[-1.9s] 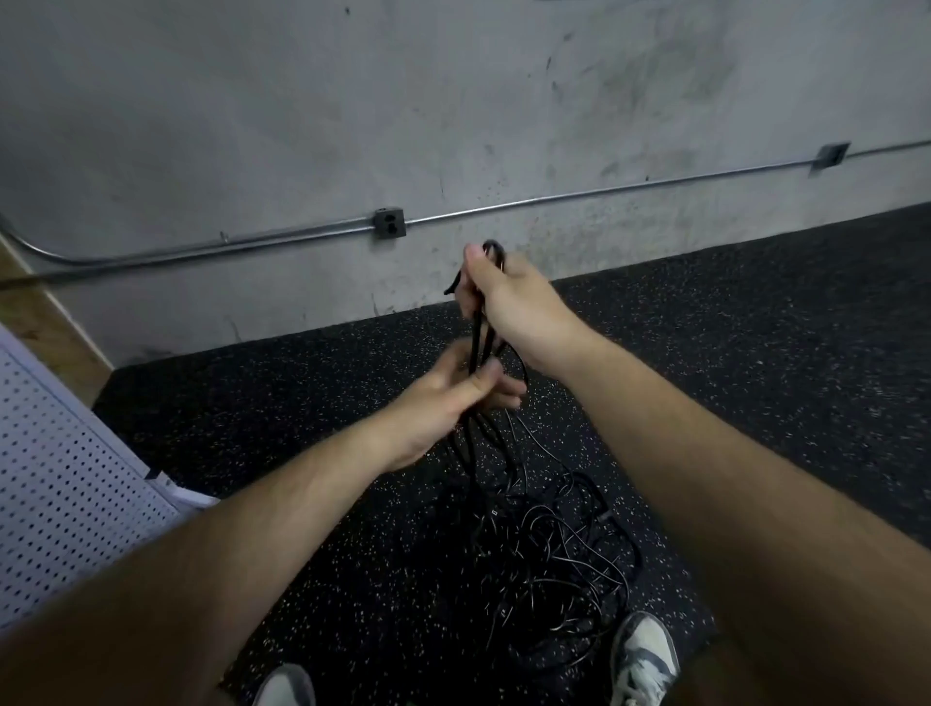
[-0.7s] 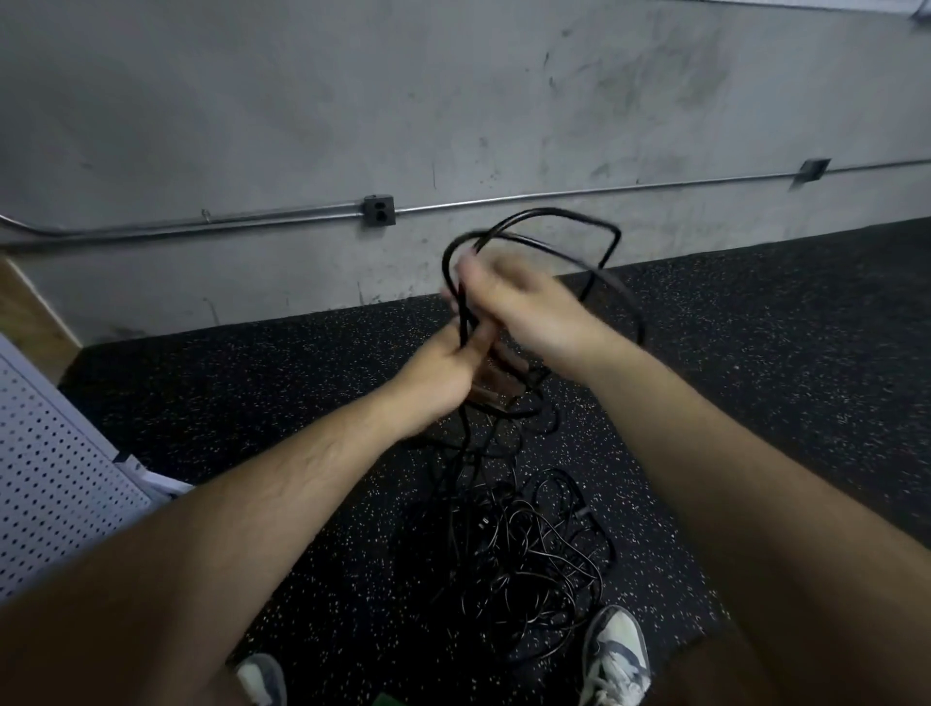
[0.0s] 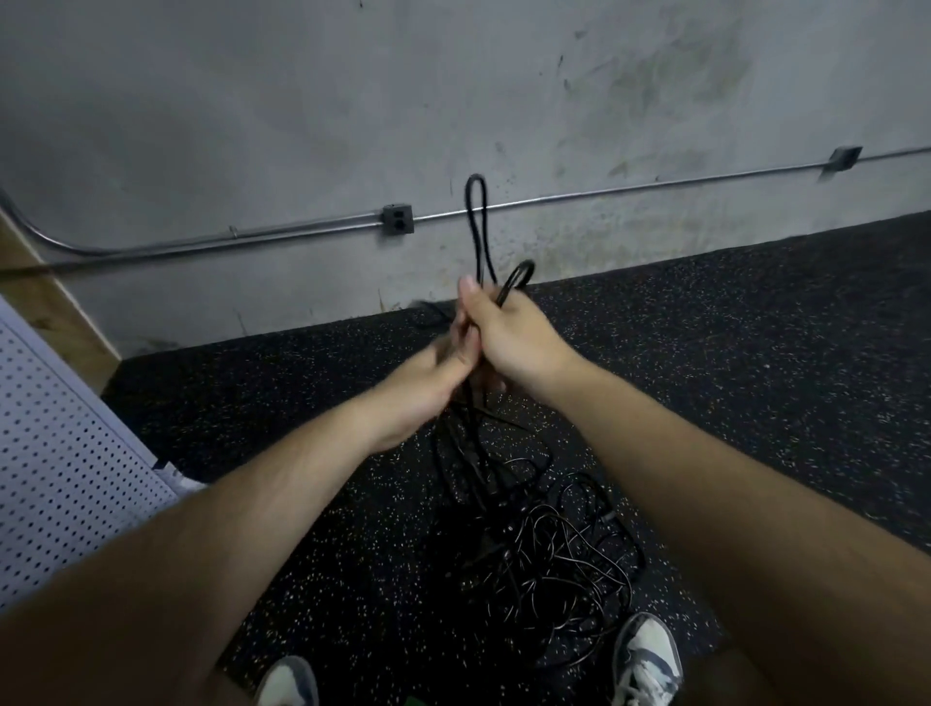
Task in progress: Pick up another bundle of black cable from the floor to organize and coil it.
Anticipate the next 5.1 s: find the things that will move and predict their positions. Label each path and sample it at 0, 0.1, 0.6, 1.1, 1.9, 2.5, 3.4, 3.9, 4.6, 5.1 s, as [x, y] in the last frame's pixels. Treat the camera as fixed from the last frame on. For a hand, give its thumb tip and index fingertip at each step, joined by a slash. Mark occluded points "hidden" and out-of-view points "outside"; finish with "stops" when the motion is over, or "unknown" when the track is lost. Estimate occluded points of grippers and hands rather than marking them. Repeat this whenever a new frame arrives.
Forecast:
black power cable: [474, 381] [485, 351] [487, 361] [531, 381] [500, 392] [516, 380] [503, 361] [499, 377] [509, 356] [502, 364]
left hand: [488, 325]/[495, 343] [511, 376]/[513, 382] [477, 331]/[491, 299] [410, 410]/[422, 380] [504, 324]/[531, 326] [494, 370]/[509, 338] [468, 376]/[472, 401] [443, 386]/[447, 421] [457, 387]/[452, 406] [440, 394]/[415, 398]
right hand: [459, 279]/[451, 330] [477, 232]/[469, 278] [468, 297]/[450, 316] [568, 196]/[554, 213] [459, 308]/[462, 336] [500, 226]/[512, 282] [517, 244]/[505, 293] [548, 242]/[516, 302] [598, 211]/[555, 262] [604, 212]/[571, 256]

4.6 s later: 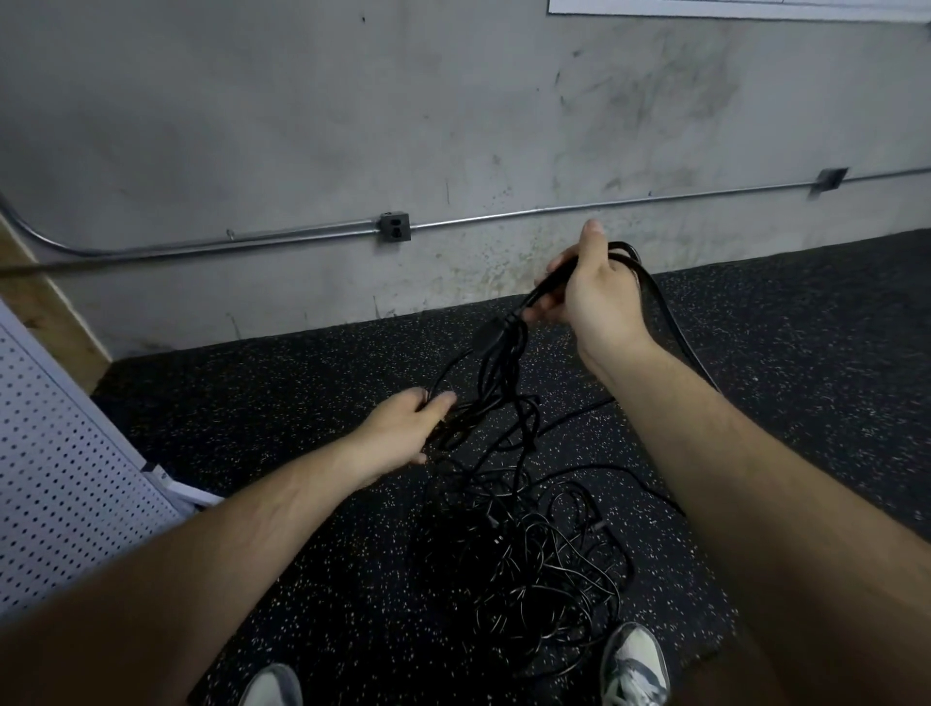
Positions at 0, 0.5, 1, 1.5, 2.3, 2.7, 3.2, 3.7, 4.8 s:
black power cable: [502, 364] [494, 372] [509, 382] [505, 382] [480, 387] [495, 359] [483, 335] [470, 328] [469, 327]
left hand: [449, 394]/[445, 413] [433, 400]/[408, 404] [446, 372]/[463, 354] [506, 398]/[510, 413] [462, 309]/[466, 333] [447, 351]/[460, 327] [460, 333]/[463, 344] [448, 310]/[431, 331] [412, 300]/[399, 292]
right hand: [590, 225]/[548, 274] [595, 227]/[563, 268] [601, 237]/[579, 267] [529, 238]/[554, 285] [455, 365]/[457, 327] [484, 309]/[499, 328] [488, 319]/[507, 322] [481, 310]/[478, 315] [494, 299]/[492, 308]

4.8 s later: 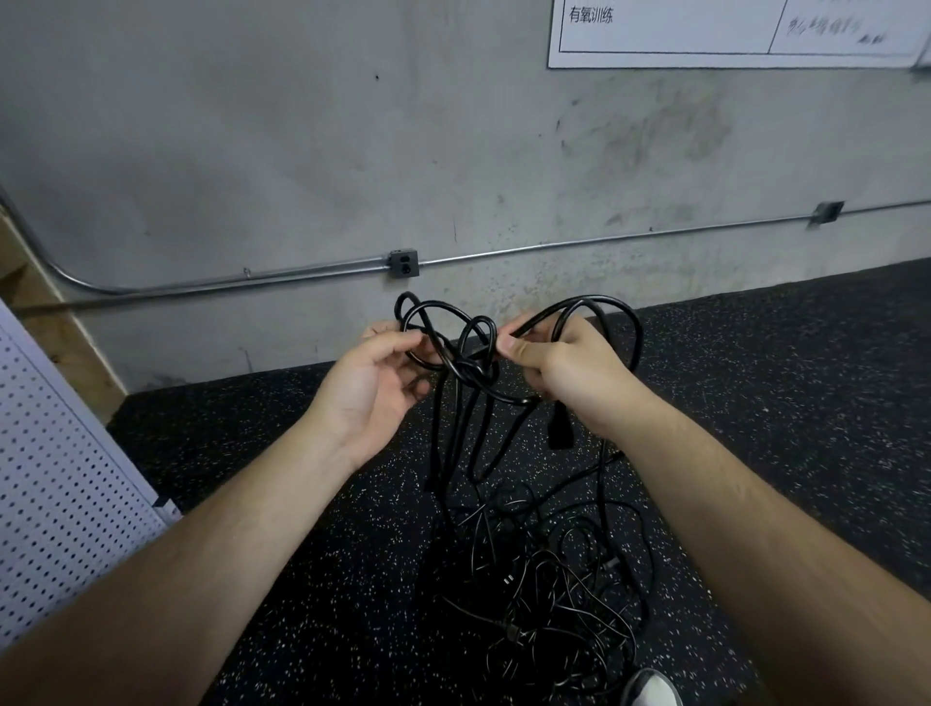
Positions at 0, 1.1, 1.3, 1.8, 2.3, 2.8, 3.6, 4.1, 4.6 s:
black power cable: [477, 367] [471, 395] [491, 398] [501, 377] [495, 388] [488, 379] [489, 372] [504, 373] [492, 351]
left hand: [423, 342]/[411, 334] [414, 380]/[418, 355] [434, 362]/[430, 342] [490, 396]/[477, 385] [361, 344]/[378, 369] [323, 326]/[367, 340] [357, 343]/[367, 360] [372, 408]/[359, 372] [434, 331]/[449, 346]
right hand: [501, 339]/[499, 348] [486, 372]/[478, 375] [500, 363]/[494, 369] [503, 367]/[490, 365] [535, 346]/[532, 346] [524, 354]/[517, 357] [538, 339]/[525, 339] [528, 321]/[516, 318] [513, 324]/[504, 326]

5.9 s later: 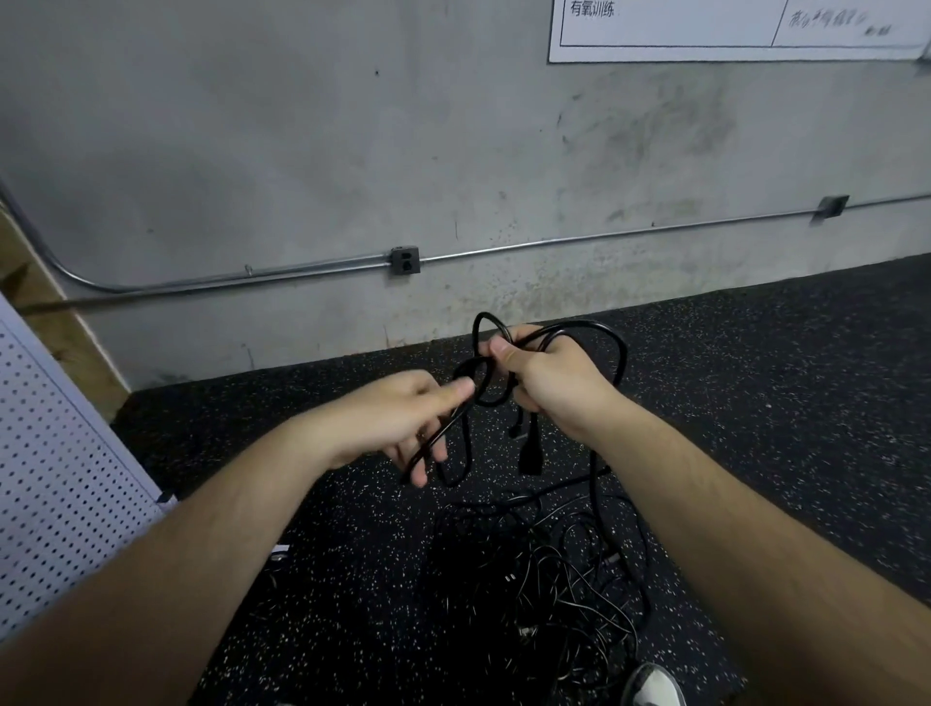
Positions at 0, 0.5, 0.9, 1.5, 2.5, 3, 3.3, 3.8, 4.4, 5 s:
black power cable: [487, 376] [505, 373] [493, 369] [494, 400] [490, 375] [485, 362] [493, 373] [488, 410] [515, 376] [496, 398]
left hand: [472, 381]/[449, 417] [452, 406]/[453, 427] [415, 365]/[434, 355] [443, 357]/[451, 369] [442, 394]/[419, 413] [428, 366]/[422, 318] [442, 365]/[452, 376] [471, 394]/[472, 411] [431, 444]/[410, 472] [478, 391]/[479, 387]
right hand: [494, 343]/[482, 358] [528, 333]/[515, 349] [528, 336]/[517, 347] [494, 372]/[489, 381] [509, 306]/[503, 311] [512, 285]/[506, 292] [508, 301]/[501, 314] [477, 329]/[474, 343] [532, 314]/[527, 323] [491, 322]/[486, 329]

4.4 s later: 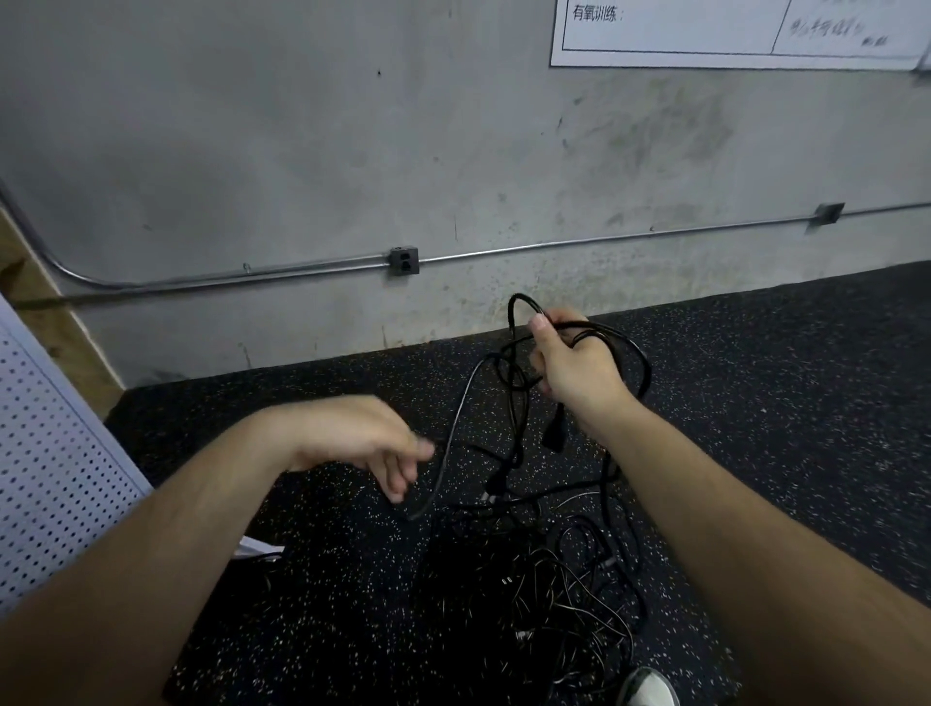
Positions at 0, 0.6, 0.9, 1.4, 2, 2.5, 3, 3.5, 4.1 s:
black power cable: [518, 378] [499, 401] [506, 382] [494, 390] [521, 364] [478, 394] [518, 411] [507, 400] [527, 405]
left hand: [433, 446]/[412, 473] [481, 394]/[482, 389] [378, 308]/[393, 311] [487, 360]/[463, 337] [374, 318]/[385, 353] [446, 349]/[444, 358] [455, 398]/[468, 391] [428, 382]/[440, 382] [453, 399]/[447, 398]
right hand: [536, 316]/[531, 326] [495, 324]/[490, 331] [515, 343]/[512, 352] [488, 318]/[472, 346] [534, 303]/[523, 316] [471, 350]/[464, 363] [465, 333]/[483, 369] [544, 318]/[527, 336] [585, 311]/[566, 326]

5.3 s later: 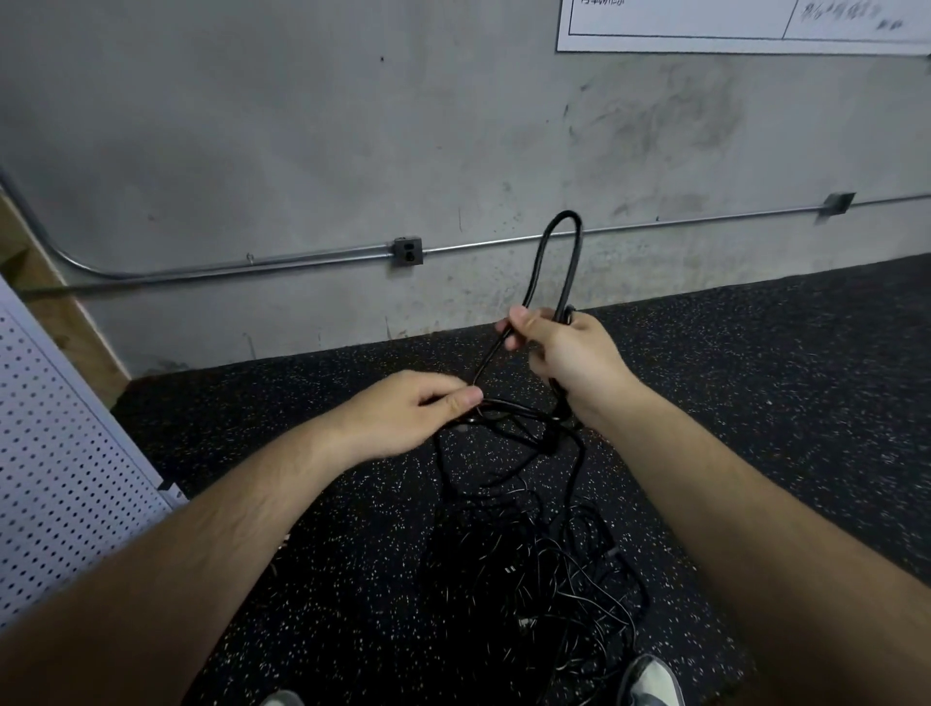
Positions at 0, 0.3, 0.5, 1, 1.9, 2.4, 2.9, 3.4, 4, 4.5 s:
black power cable: [521, 410] [548, 404] [551, 410] [539, 403] [547, 362] [520, 382] [541, 368] [541, 368] [494, 375] [524, 395]
left hand: [481, 395]/[490, 408] [484, 445]/[478, 476] [502, 439]/[509, 438] [512, 397]/[506, 398] [497, 385]/[504, 401] [385, 379]/[398, 390] [500, 424]/[490, 415] [488, 391]/[489, 400] [461, 333]/[470, 320] [441, 366]/[454, 383]
right hand: [516, 311]/[502, 329] [619, 267]/[599, 270] [604, 264]/[600, 263] [551, 264]/[537, 270] [537, 310]/[544, 333] [630, 293]/[640, 309] [611, 264]/[594, 278] [574, 275]/[562, 299] [451, 386]/[473, 407] [553, 312]/[545, 323]

